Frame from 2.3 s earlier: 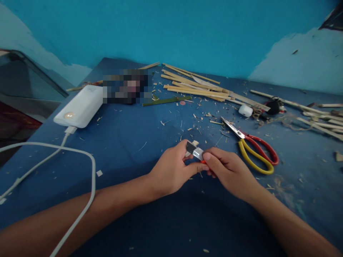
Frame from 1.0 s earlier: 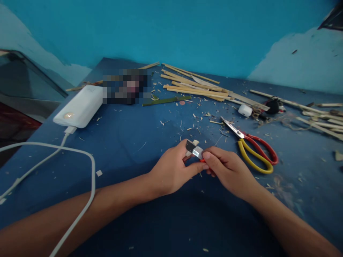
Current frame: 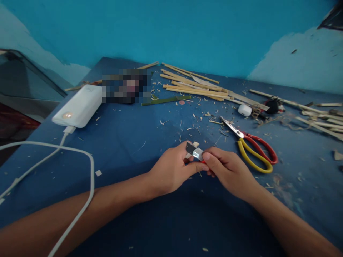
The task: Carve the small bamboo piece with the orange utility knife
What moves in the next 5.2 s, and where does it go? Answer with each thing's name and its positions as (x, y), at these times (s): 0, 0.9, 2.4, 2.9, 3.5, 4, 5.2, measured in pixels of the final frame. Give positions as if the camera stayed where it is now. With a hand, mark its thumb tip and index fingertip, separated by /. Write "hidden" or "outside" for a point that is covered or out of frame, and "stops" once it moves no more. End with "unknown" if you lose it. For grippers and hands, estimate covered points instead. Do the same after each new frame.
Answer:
left hand: (203, 165)/(192, 162) (203, 167)/(196, 159) (204, 168)/(190, 163) (205, 168)/(192, 164) (206, 168)/(194, 164) (208, 167)/(196, 161) (211, 168)/(197, 162)

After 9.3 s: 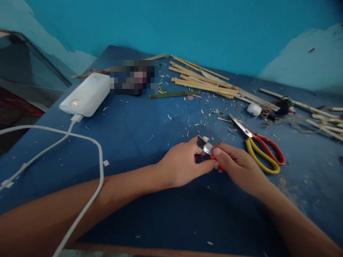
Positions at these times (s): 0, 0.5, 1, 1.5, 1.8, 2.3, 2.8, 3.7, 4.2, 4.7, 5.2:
orange utility knife: (211, 151) (210, 151) (210, 151) (210, 151) (210, 152) (211, 148) (211, 148) (218, 146) (216, 147) stops
left hand: (218, 163)/(203, 161) (219, 163)/(203, 159) (220, 163)/(203, 160) (218, 163)/(205, 159) (216, 165)/(201, 161) (216, 160)/(195, 161) (214, 160)/(204, 161) (215, 153)/(199, 160) (213, 151)/(200, 160) stops
right hand: (213, 150)/(215, 165) (213, 150)/(216, 165) (213, 150)/(216, 165) (213, 150)/(214, 165) (214, 151)/(217, 167) (214, 149)/(211, 160) (214, 148)/(214, 162) (219, 147)/(216, 157) (217, 148)/(215, 158) stops

